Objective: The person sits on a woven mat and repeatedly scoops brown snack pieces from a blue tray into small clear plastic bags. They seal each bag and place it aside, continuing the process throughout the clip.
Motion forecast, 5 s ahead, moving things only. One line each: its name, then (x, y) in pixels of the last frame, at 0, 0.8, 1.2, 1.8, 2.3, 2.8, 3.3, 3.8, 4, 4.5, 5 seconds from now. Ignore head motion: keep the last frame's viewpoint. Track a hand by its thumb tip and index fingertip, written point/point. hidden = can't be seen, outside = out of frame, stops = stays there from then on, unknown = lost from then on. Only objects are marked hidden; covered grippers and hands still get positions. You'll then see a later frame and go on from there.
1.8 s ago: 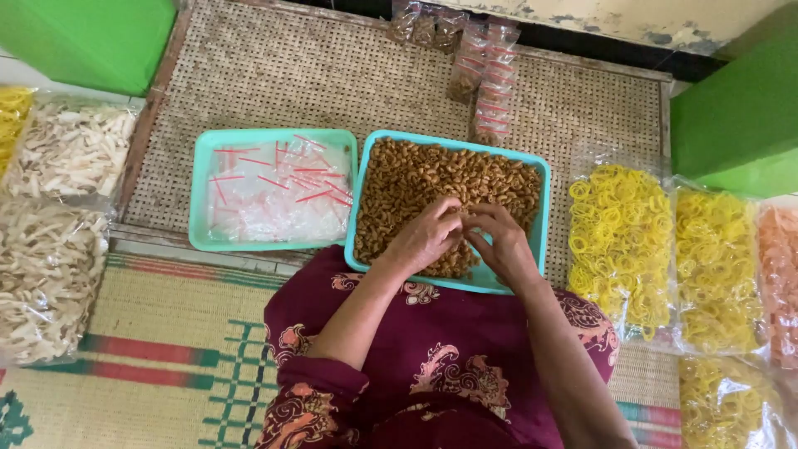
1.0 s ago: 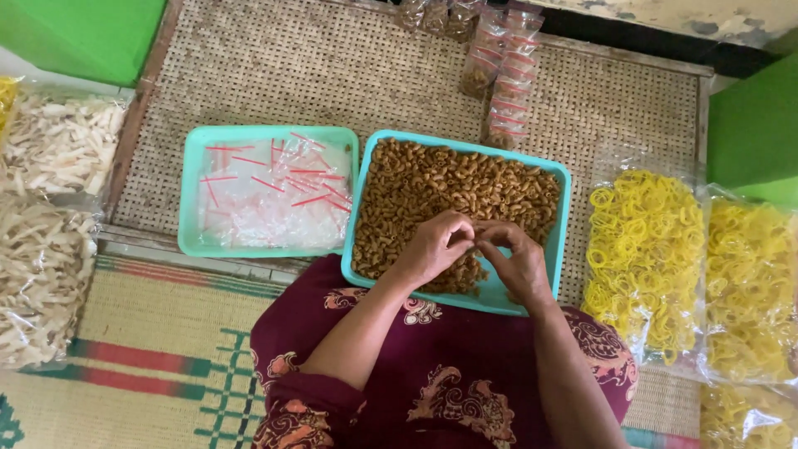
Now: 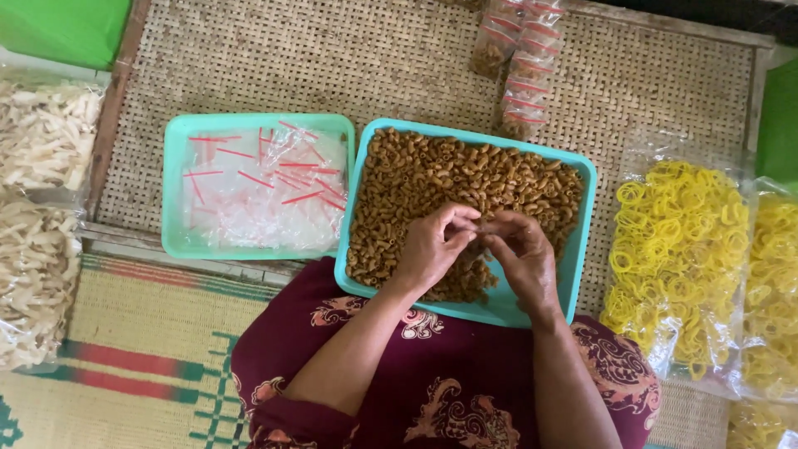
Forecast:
small clear zip bag filled with brown snacks: (479, 237) (477, 237) (477, 242) (480, 243) (515, 59) (496, 62) (492, 60) (485, 69) stops
left hand: (471, 235)/(477, 216) (476, 231)/(474, 209) (475, 232)/(476, 225) (474, 226)/(478, 221) (468, 211)/(471, 197) (472, 212)/(480, 207) (471, 218)/(480, 208) (452, 199)/(458, 183) (380, 171)/(389, 160) (313, 202)/(305, 186) (282, 184)/(285, 179)
right hand: (479, 239)/(495, 212) (485, 234)/(496, 212) (480, 234)/(484, 228) (483, 241)/(490, 231) (541, 55)/(546, 61) (503, 47)/(515, 52) (509, 49)/(511, 49) (511, 243)/(508, 230) (527, 264)/(526, 249) (527, 257)/(519, 252) (526, 251)/(519, 248)

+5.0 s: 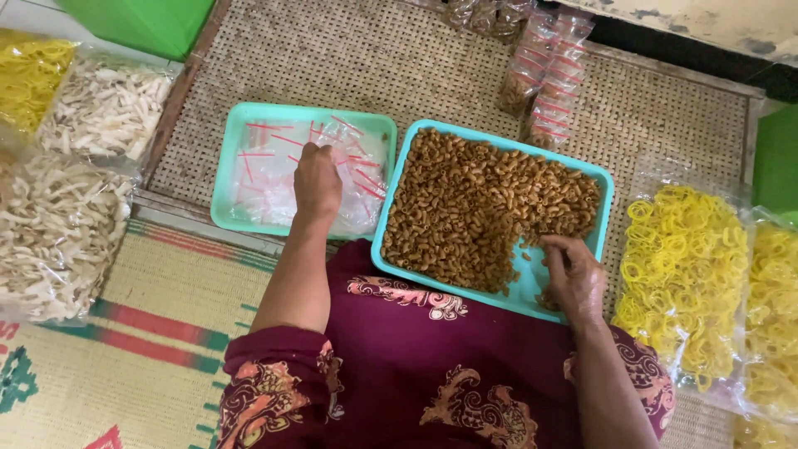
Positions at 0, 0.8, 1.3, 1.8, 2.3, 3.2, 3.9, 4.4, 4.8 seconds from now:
small clear zip bag with red strip: hidden (338, 150) (340, 147) (503, 255) (513, 250) (510, 253) (523, 256) (543, 248) (505, 235)
left hand: (329, 168)/(332, 164) (333, 152)/(329, 155) (329, 147)/(332, 140) (504, 249)/(520, 220) (520, 257)/(509, 201) (497, 255)/(507, 232) (512, 264)/(514, 265) (527, 235)/(532, 250) (485, 225)/(489, 236)
right hand: (551, 243)/(544, 239) (547, 244)/(542, 235) (546, 243)/(541, 234) (531, 254)/(526, 230) (524, 250)/(526, 244) (519, 261)/(523, 255) (522, 262)/(526, 256) (543, 261)/(561, 223) (504, 287)/(528, 249)

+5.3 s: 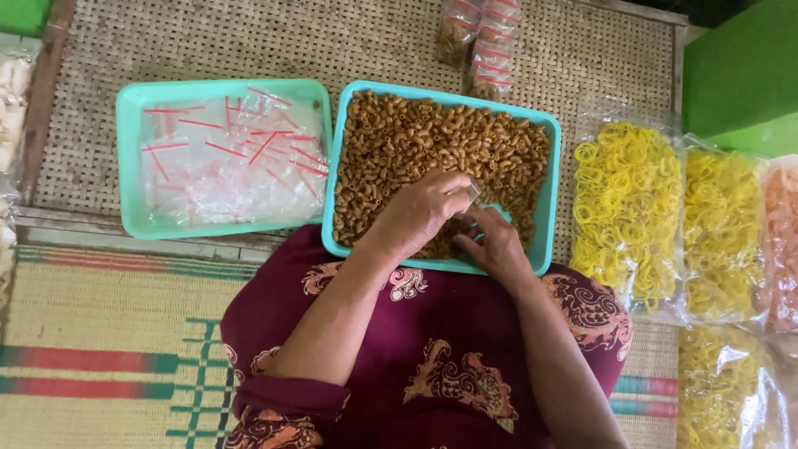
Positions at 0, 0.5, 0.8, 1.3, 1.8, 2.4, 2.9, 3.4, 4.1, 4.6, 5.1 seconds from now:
right hand: (453, 239)/(462, 223) (476, 230)/(481, 221) (476, 203)/(484, 195) (469, 259)/(486, 215) (461, 233)/(462, 218) (477, 199)/(480, 176) (455, 254)/(470, 213) (458, 232)/(461, 215) (489, 203)/(498, 178) (456, 238)/(480, 190) (468, 217)/(468, 204)

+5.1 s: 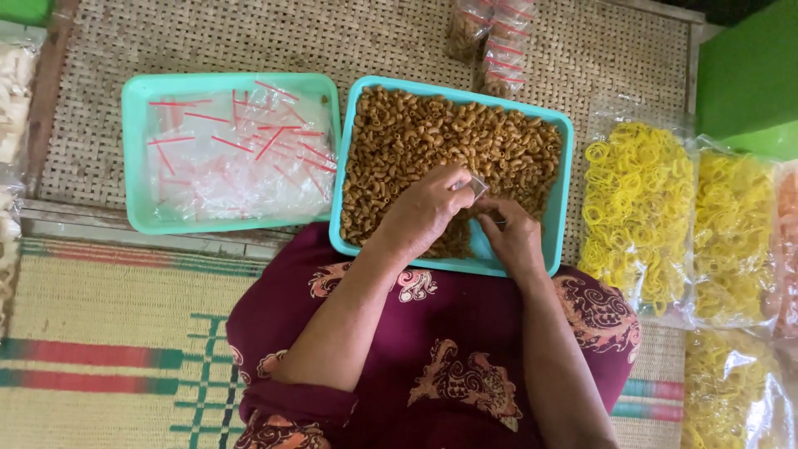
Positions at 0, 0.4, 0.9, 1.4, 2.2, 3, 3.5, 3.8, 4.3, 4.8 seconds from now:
right hand: (478, 217)/(479, 204) (476, 196)/(478, 176) (474, 250)/(493, 208) (462, 219)/(472, 199) (495, 208)/(508, 181) (464, 225)/(475, 195) (497, 207)/(500, 195) (489, 199)/(498, 173) (465, 242)/(489, 196) (470, 212)/(476, 197)

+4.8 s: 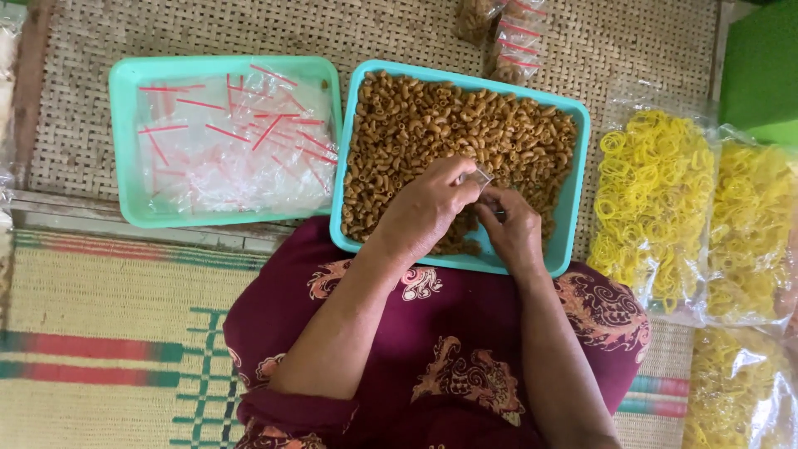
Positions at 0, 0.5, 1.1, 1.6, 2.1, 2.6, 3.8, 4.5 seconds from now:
right hand: (477, 206)/(484, 191) (483, 195)/(486, 175) (473, 243)/(492, 199) (466, 210)/(481, 184) (493, 206)/(500, 190) (493, 210)/(506, 180) (490, 203)/(499, 188) (477, 242)/(499, 196)

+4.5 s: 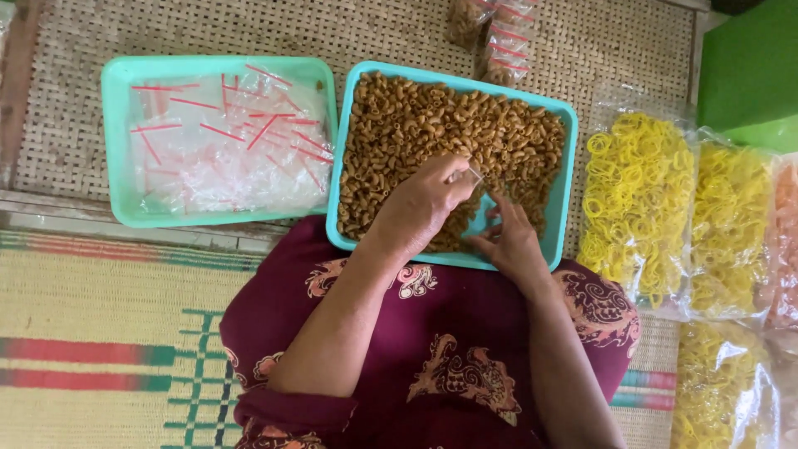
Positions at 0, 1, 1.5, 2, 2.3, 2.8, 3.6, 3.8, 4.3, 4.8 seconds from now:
small clear zip bag with red strip: (470, 178) (472, 189) (470, 182) (472, 180) (473, 184) (472, 195) (484, 196) (478, 190) (468, 188) (475, 200)
left hand: (457, 190)/(467, 190) (456, 198)/(467, 200) (456, 192)/(469, 192) (462, 192)/(471, 190) (460, 197)/(470, 199) (458, 195)/(466, 210) (471, 203)/(462, 225) (466, 200)/(459, 221) (456, 194)/(454, 212) (459, 209)/(467, 222)
right hand: (471, 240)/(493, 195) (484, 198)/(491, 187) (483, 235)/(500, 195) (461, 214)/(477, 182) (462, 212)/(469, 201) (491, 204)/(495, 189) (470, 250)/(488, 208) (458, 241)/(478, 193) (462, 219)/(464, 199) (500, 204)/(500, 193)

